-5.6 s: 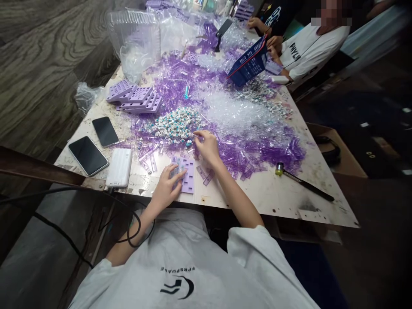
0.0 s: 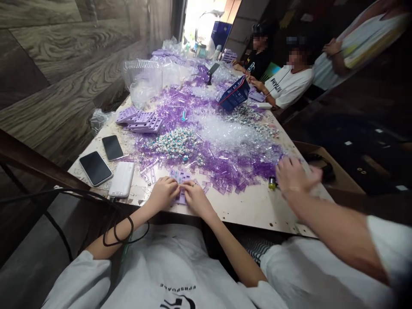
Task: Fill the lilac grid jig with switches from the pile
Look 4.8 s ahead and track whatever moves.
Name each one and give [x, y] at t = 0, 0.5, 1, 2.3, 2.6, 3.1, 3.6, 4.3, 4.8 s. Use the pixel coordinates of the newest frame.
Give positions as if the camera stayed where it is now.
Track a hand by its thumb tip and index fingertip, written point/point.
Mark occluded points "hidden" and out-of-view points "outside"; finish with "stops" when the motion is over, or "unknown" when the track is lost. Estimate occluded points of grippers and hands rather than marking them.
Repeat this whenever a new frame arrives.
lilac grid jig: [181, 188] [179, 186] [181, 188] [177, 188] [178, 187] [177, 187] [177, 184] [173, 179] [172, 175]
small white and teal switch: hidden hidden hidden hidden hidden hidden hidden [185, 141] [187, 176]
left hand: [180, 188]/[180, 190] [180, 184]/[172, 172] [182, 188]/[173, 174] [181, 188]/[169, 171] [181, 188]/[169, 173] [181, 188]/[171, 176] [181, 188]/[171, 175] [174, 183]/[167, 172] [173, 183]/[168, 171]
right hand: [185, 188]/[176, 182] [191, 180]/[189, 173] [194, 187]/[195, 179] [190, 171]/[193, 163] [163, 132]/[169, 119] [176, 136]/[178, 126] [192, 156]/[190, 148] [185, 144]/[184, 144] [187, 179]/[187, 175]

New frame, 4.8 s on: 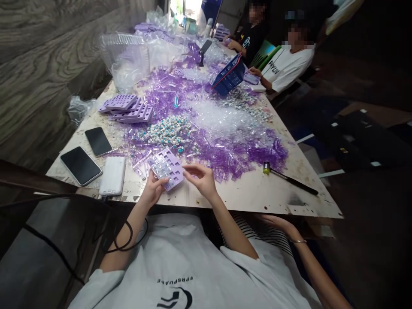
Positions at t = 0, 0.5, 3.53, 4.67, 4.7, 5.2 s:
small white and teal switch: [183, 168] [176, 178] hidden hidden hidden hidden
right hand: [184, 171]/[183, 167] [179, 182]/[174, 178] unknown

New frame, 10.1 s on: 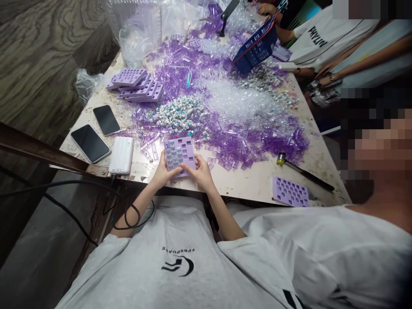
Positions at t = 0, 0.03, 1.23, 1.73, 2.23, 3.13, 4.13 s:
small white and teal switch: hidden hidden hidden hidden hidden [196, 129] [184, 168]

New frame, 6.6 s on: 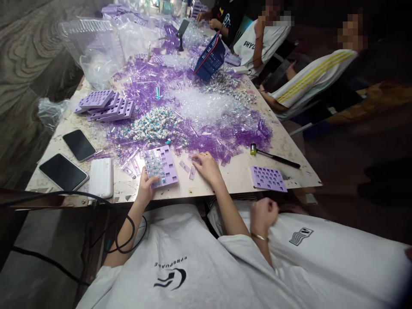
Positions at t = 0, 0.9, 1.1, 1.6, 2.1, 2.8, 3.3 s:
lilac grid jig: [160, 167] [160, 164] [160, 164] [160, 164] [152, 162] [147, 161] [149, 161]
left hand: [159, 175]/[155, 166] [160, 172]/[153, 160] [160, 172]/[154, 160] [159, 173]/[153, 161] [151, 171]/[146, 161] [146, 170]/[142, 161] [150, 170]/[143, 159]
right hand: [194, 162]/[191, 159] [182, 170]/[179, 161] [170, 182]/[164, 173] [176, 177]/[172, 167] [200, 161]/[196, 153] [182, 152]/[180, 152] [186, 153]/[188, 150]

